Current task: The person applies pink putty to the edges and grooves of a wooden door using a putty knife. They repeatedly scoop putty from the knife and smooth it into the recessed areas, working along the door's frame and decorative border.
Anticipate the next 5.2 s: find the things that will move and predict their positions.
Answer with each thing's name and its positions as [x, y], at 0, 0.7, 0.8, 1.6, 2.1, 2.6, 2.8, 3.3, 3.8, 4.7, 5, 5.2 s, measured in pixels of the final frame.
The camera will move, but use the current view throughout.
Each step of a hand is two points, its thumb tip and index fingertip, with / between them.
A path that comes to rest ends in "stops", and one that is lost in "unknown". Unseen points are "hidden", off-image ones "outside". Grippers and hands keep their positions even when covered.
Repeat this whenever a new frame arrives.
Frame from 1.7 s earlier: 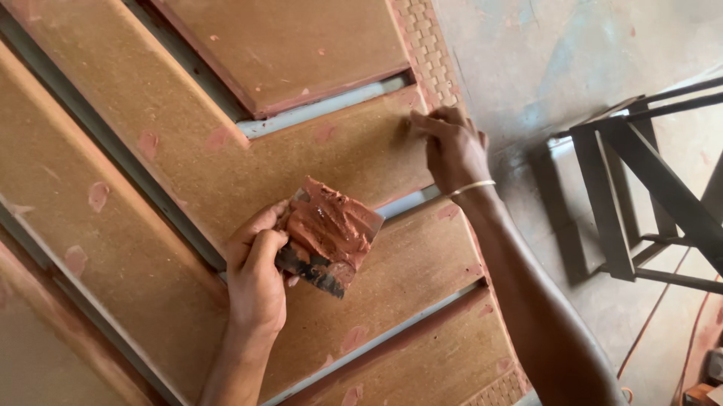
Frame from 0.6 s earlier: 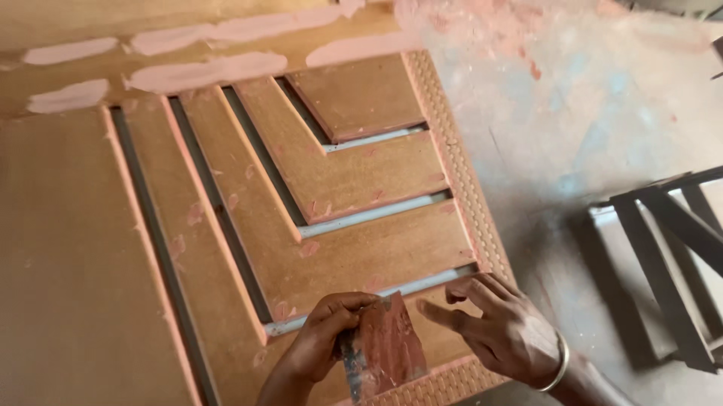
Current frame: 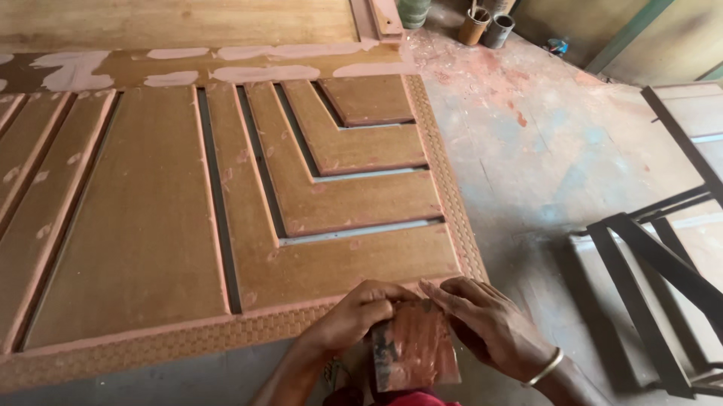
flat metal putty knife loaded with pink putty: [415, 345] [605, 396] [616, 389] [699, 294] [662, 211] [630, 159] [631, 160] [576, 129] [452, 126] [410, 119] [397, 106] [393, 100]
left hand: [386, 309]/[413, 305] [584, 350]/[599, 356] [598, 350]/[616, 355] [680, 266]/[713, 267] [633, 183]/[651, 179] [608, 149]/[613, 141] [606, 151]/[611, 140] [560, 116]/[567, 114] [433, 128]/[434, 122] [398, 130]/[391, 125] [384, 117]/[380, 112] [379, 110]/[377, 103]
right hand: [456, 324]/[431, 283] outside/[593, 390] outside outside [697, 203]/[683, 155] [593, 148]/[569, 122] [587, 154]/[563, 132] [598, 101]/[577, 99] [457, 86]/[445, 85] [424, 95]/[411, 97] [421, 88]/[406, 90] [422, 86]/[406, 88]

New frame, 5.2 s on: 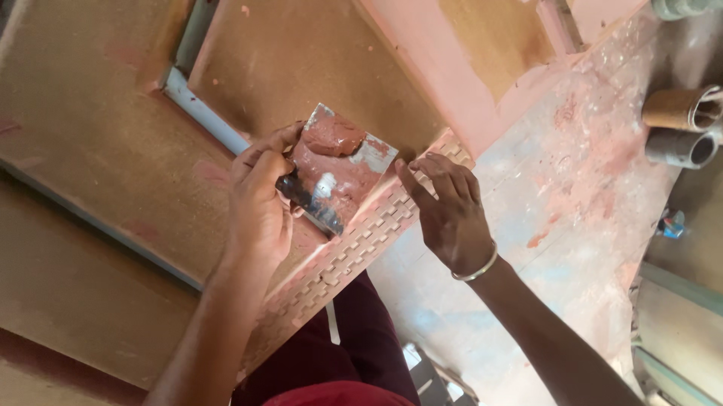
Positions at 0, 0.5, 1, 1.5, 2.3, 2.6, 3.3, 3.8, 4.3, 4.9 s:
flat metal putty knife loaded with pink putty: [337, 167] [339, 172] [343, 198] [304, 173] [266, 173] [187, 165] [184, 128] [218, 129] [267, 177] [283, 233]
left hand: [283, 155]/[305, 131] [296, 154]/[319, 138] [307, 168]/[338, 152] [259, 150]/[289, 126] [217, 152]/[247, 128] [127, 160]/[146, 130] [124, 130]/[140, 90] [161, 132]/[176, 96] [220, 153]/[245, 133] [243, 205]/[278, 192]
right hand: [424, 200]/[398, 169] [449, 161]/[427, 122] [416, 172]/[379, 163] [396, 106]/[364, 51] [292, 144]/[244, 143] [256, 107]/[205, 67] [294, 42]/outside [316, 24]/outside [325, 53]/[250, 5] [339, 165]/[292, 146]

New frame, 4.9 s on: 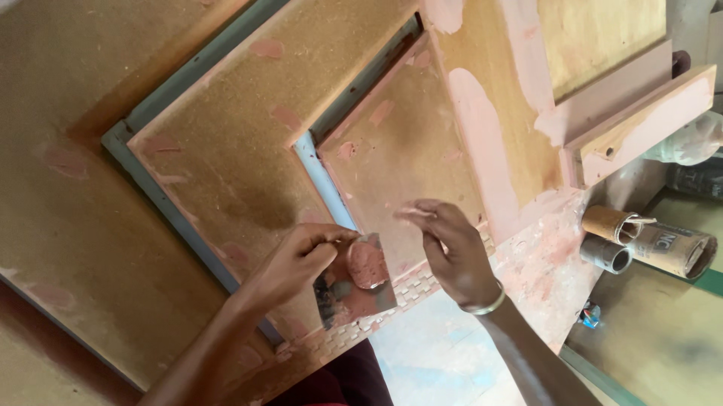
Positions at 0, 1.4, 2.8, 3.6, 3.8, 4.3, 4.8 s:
flat metal putty knife loaded with pink putty: [355, 281] outside outside outside outside outside outside
left hand: [327, 249]/[354, 243] outside outside outside outside outside outside
right hand: [425, 239]/[397, 218] outside outside outside outside outside outside

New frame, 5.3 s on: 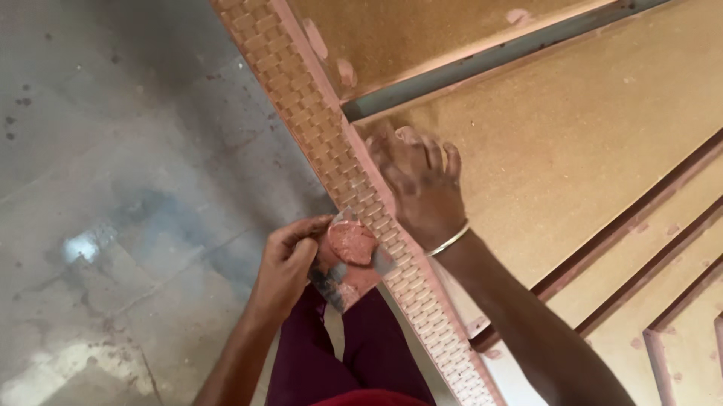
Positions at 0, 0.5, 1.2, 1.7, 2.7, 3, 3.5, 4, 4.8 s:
flat metal putty knife loaded with pink putty: [350, 259] [418, 263] [473, 223] [478, 153] [535, 129] [528, 146] [548, 195] [558, 201] [639, 122]
left hand: [310, 242]/[331, 222] [390, 231]/[412, 222] [456, 189]/[475, 188] [466, 112]/[482, 121] [527, 89]/[543, 99] [525, 105]/[537, 111] [548, 157]/[557, 162] [556, 164]/[565, 166] [628, 97]/[645, 92]
right hand: [391, 182]/[374, 145] [481, 257]/[453, 252] [557, 208]/[553, 166] [548, 115]/[558, 82] [635, 201]/[637, 184] [662, 216]/[667, 200] [569, 266]/[580, 235] [628, 243]/[637, 218] [693, 187]/[701, 155]

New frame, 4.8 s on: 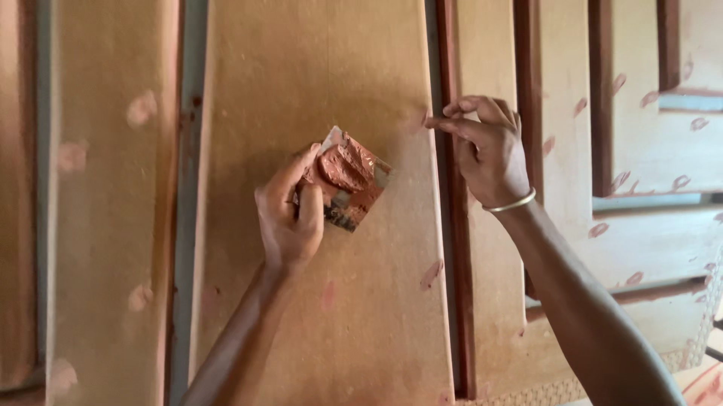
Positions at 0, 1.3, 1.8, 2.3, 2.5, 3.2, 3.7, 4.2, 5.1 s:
flat metal putty knife loaded with pink putty: [345, 178] [318, 140] [274, 216] [257, 268] [250, 275] [284, 337] [334, 352] [262, 281] [297, 301]
left hand: [307, 183]/[315, 149] [271, 164]/[266, 118] [220, 206]/[239, 174] [207, 261]/[217, 236] [194, 271]/[201, 249] [243, 313]/[261, 291] [295, 325]/[321, 312] [214, 283]/[230, 253] [251, 291]/[279, 274]
right hand: [467, 132]/[434, 108] outside [306, 118]/[234, 122] [283, 139]/[252, 132] [277, 130]/[221, 105] [331, 287]/[280, 274] [384, 351]/[335, 347] [371, 170]/[352, 150] [363, 177]/[327, 155]

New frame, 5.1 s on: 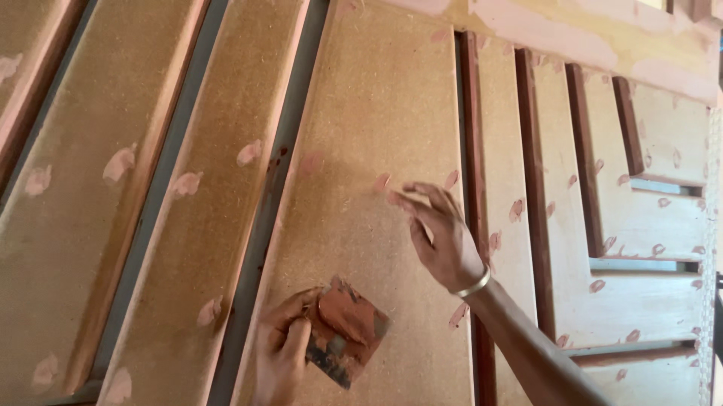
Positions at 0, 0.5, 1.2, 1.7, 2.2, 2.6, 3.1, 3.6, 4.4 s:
flat metal putty knife loaded with pink putty: [345, 332] [355, 375] outside outside outside outside outside outside outside
left hand: [304, 318]/[329, 305] [333, 361]/[353, 352] outside outside outside outside outside outside outside
right hand: [411, 222]/[386, 201] [430, 405]/[404, 377] outside outside outside outside outside outside outside

